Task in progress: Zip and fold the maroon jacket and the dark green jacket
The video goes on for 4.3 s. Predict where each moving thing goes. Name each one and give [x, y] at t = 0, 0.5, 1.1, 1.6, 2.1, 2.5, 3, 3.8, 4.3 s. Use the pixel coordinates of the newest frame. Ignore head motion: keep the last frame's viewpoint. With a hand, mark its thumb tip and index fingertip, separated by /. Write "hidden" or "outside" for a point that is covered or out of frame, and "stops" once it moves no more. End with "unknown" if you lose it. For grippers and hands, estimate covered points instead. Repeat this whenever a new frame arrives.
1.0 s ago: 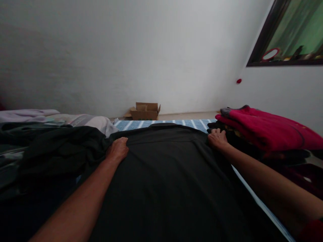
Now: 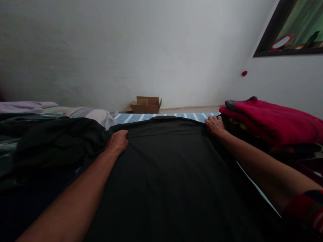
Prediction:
dark green jacket: [168, 176] [168, 175] [162, 182] [163, 187] [162, 191] [165, 187] [166, 190] [166, 194] [167, 196]
left hand: [124, 139]/[129, 134] [123, 137]/[128, 135] [120, 147]/[124, 149] [110, 159]/[121, 153] [103, 163]/[114, 157] [126, 169]/[124, 156] [124, 169]/[122, 156] [119, 166]/[110, 159] [118, 166]/[110, 162]
right hand: [208, 123]/[206, 124] [204, 141]/[204, 142] [206, 147]/[204, 149] [208, 148]/[206, 151] [209, 154]/[206, 155] [210, 159]/[209, 158] [213, 161]/[213, 161] stops

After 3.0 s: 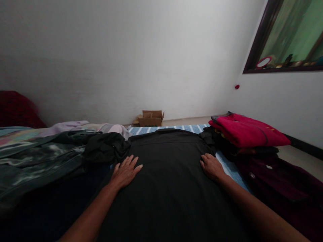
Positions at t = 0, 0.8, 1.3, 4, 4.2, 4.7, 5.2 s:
dark green jacket: [168, 182] [168, 184] [168, 185] [163, 180] [163, 178] [160, 174] [158, 181]
left hand: [140, 167]/[137, 158] [136, 164]/[130, 161] [136, 164]/[130, 162] [114, 167]/[115, 170] [148, 159]/[148, 159] [193, 153]/[187, 147] [197, 161]/[191, 155]
right hand: [201, 161]/[202, 161] [202, 162]/[202, 160] [202, 162]/[203, 160] [214, 155]/[217, 156] [215, 155]/[216, 156] [216, 155]/[217, 156] [217, 160]/[219, 162]

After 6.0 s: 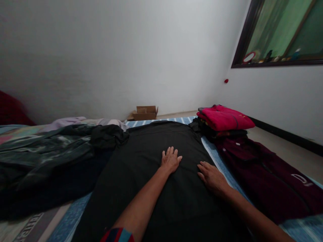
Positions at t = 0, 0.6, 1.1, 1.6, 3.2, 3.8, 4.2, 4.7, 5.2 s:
dark green jacket: [154, 171] [162, 179] [166, 188] [163, 189] [162, 184] [162, 181] [164, 175] [161, 168] [157, 162]
left hand: [182, 157]/[178, 151] [159, 206]/[158, 188] [88, 228]/[82, 229] [84, 231]/[82, 240] outside [132, 221]/[125, 200] [148, 161]/[144, 156] [149, 147]/[141, 144] [158, 144]/[151, 140]
right hand: [199, 174]/[197, 168] outside/[186, 221] outside outside outside [191, 230]/[189, 199] [190, 221]/[188, 200] unknown

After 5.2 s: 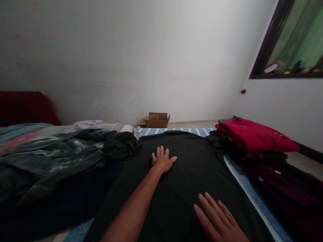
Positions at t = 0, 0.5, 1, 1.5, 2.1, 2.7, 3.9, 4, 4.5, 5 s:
dark green jacket: [174, 182] [170, 176] [172, 170] [175, 167] [174, 164] stops
left hand: [175, 158]/[166, 151] [178, 161]/[170, 154] [177, 153]/[169, 148] [186, 142]/[179, 138] [195, 139]/[190, 135] [195, 139]/[191, 136] [197, 139]/[195, 137] [197, 139]/[195, 137] [203, 140]/[197, 137] [210, 145]/[203, 141]
right hand: [189, 227]/[185, 197] [172, 186]/[179, 170] [171, 184]/[178, 168] [173, 182]/[180, 167] [175, 178]/[174, 166] [176, 177]/[175, 166] [175, 178]/[175, 166] [176, 178]/[174, 165] [178, 176]/[174, 165] [177, 180]/[173, 166]

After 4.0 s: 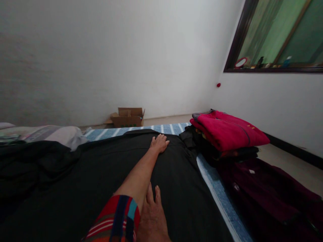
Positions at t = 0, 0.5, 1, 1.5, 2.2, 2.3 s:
dark green jacket: [129, 184] [129, 183] [127, 185] [118, 215] outside outside
left hand: [169, 141]/[167, 139] [175, 142]/[170, 138] [182, 148]/[176, 143] [179, 172]/[174, 164] unknown
right hand: [124, 216]/[127, 191] [129, 210]/[125, 191] [125, 220]/[124, 194] outside/[150, 195] outside unknown

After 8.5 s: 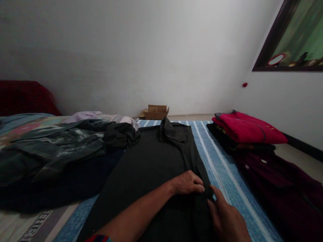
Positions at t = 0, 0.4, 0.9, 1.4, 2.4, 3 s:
dark green jacket: [154, 175] [154, 169] [155, 167] [155, 166] [158, 168] [158, 170]
left hand: [203, 194]/[203, 197] [208, 194]/[209, 198] [207, 192]/[207, 193] [207, 189]/[210, 194] [209, 184]/[211, 189] [206, 182]/[211, 178]
right hand: [212, 201]/[208, 190] [217, 199]/[213, 187] [219, 199]/[215, 187] [218, 197]/[214, 182] [214, 189]/[212, 195] unknown

